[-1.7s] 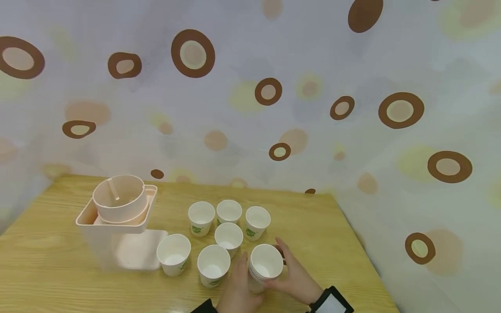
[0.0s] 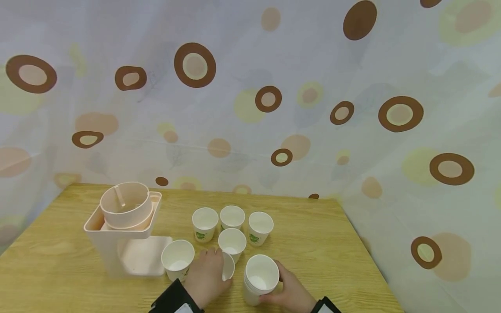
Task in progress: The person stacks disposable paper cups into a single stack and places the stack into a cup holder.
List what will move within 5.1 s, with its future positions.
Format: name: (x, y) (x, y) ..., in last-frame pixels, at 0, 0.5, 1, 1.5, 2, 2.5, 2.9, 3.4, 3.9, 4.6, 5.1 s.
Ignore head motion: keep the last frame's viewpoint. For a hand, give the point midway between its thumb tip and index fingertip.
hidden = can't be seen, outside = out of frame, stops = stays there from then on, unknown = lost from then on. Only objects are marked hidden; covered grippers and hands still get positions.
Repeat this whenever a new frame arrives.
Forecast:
stack of white paper cups: (259, 279) (253, 276) (244, 280) (244, 283) (243, 286) (242, 289) (241, 291) stops
white paper cup with green logo: (225, 267) (225, 246) (249, 242) (252, 245) (252, 249) (253, 254) (255, 256) (255, 258) (256, 260) stops
left hand: (232, 263) (234, 240) (257, 236) (259, 240) (259, 246) (259, 253) (260, 254) (260, 256) (260, 258) stops
right hand: (265, 273) (258, 270) (250, 267) stops

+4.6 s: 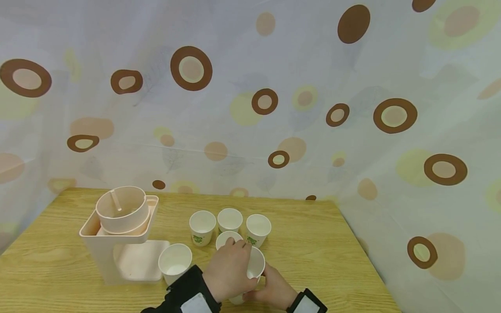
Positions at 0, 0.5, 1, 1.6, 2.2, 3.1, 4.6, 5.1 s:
stack of white paper cups: (238, 298) (238, 298) (238, 299) (239, 299) (238, 300) (240, 299) (241, 280) (241, 281)
left hand: (258, 263) (258, 263) (258, 265) (258, 265) (257, 266) (256, 268) (194, 253) (194, 258)

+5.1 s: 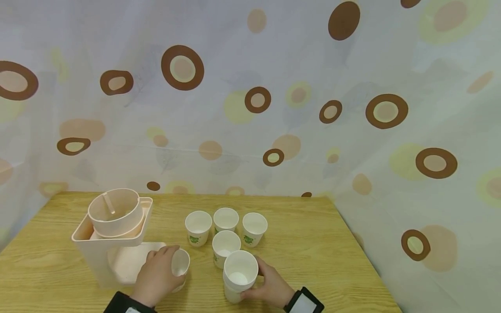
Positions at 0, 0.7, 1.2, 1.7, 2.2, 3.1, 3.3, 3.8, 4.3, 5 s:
stack of white paper cups: (238, 280) (238, 279) (238, 279) (238, 279) (239, 278) (238, 284) (238, 284) (237, 287) stops
white paper cup with green logo: (179, 265) (185, 267) (195, 256) (197, 252) (218, 243) (244, 247) (246, 249) (248, 252) (249, 256) (250, 260)
left hand: (190, 259) (199, 258) (207, 247) (211, 243) (230, 234) (255, 240) (255, 241) (257, 246) (258, 252) (259, 257)

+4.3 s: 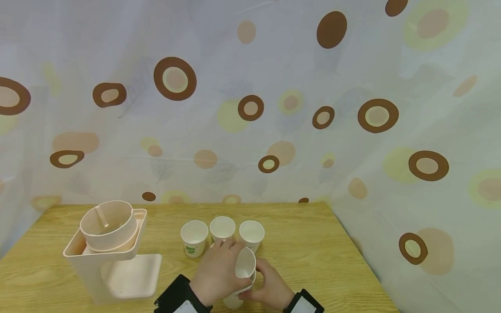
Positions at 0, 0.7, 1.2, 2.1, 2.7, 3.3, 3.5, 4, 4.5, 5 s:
stack of white paper cups: (234, 299) (235, 301) (235, 301) (236, 293) (238, 281) (238, 282) (238, 281) (237, 280) (234, 275) (232, 274)
white paper cup with green logo: (218, 252) (218, 252) (218, 252) (218, 252) (218, 252) (222, 252) (221, 251) (198, 254) (188, 247) (203, 233)
left hand: (254, 260) (256, 265) (256, 268) (251, 257) (229, 239) (229, 250) (229, 250) (211, 250) (211, 244) (230, 228)
right hand: (244, 272) (245, 271) (245, 272) (244, 269) (247, 269) (246, 270) (246, 271) (245, 269) (242, 263) (238, 260)

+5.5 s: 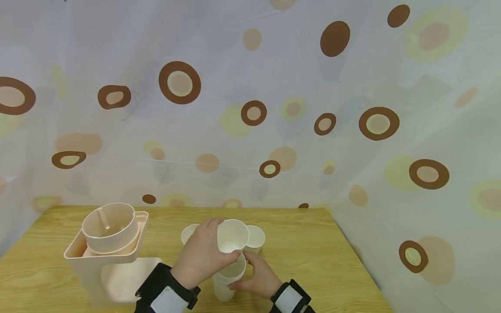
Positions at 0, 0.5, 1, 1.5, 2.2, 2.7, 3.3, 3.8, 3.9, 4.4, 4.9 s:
white paper cup with green logo: (232, 239) (230, 242) (232, 248) (234, 251) (235, 253) (233, 256) (232, 258) (231, 259) (231, 260) (230, 263) hidden
left hand: (238, 234) (237, 237) (237, 244) (240, 248) (241, 251) (239, 252) (238, 254) (239, 256) (239, 257) (239, 257) (236, 261)
right hand: (234, 262) (234, 261) (234, 261) (235, 262) (236, 262) (235, 263) (235, 264) (235, 264) (235, 264) (236, 263) (253, 251)

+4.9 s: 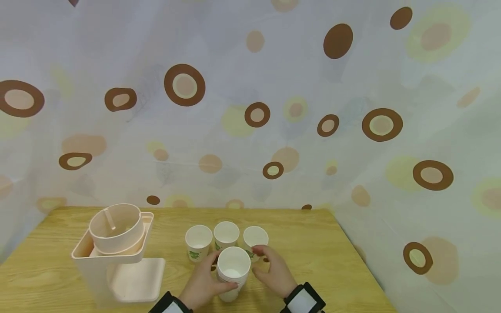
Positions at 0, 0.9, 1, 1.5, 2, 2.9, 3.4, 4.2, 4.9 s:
white paper cup with green logo: (255, 241) (257, 243) (259, 245) (263, 247) (261, 244) (257, 239) (255, 238) (238, 249) (233, 256)
right hand: (257, 252) (261, 237) (264, 238) (268, 238) (265, 235) (262, 233) (260, 232) (243, 240) (238, 248)

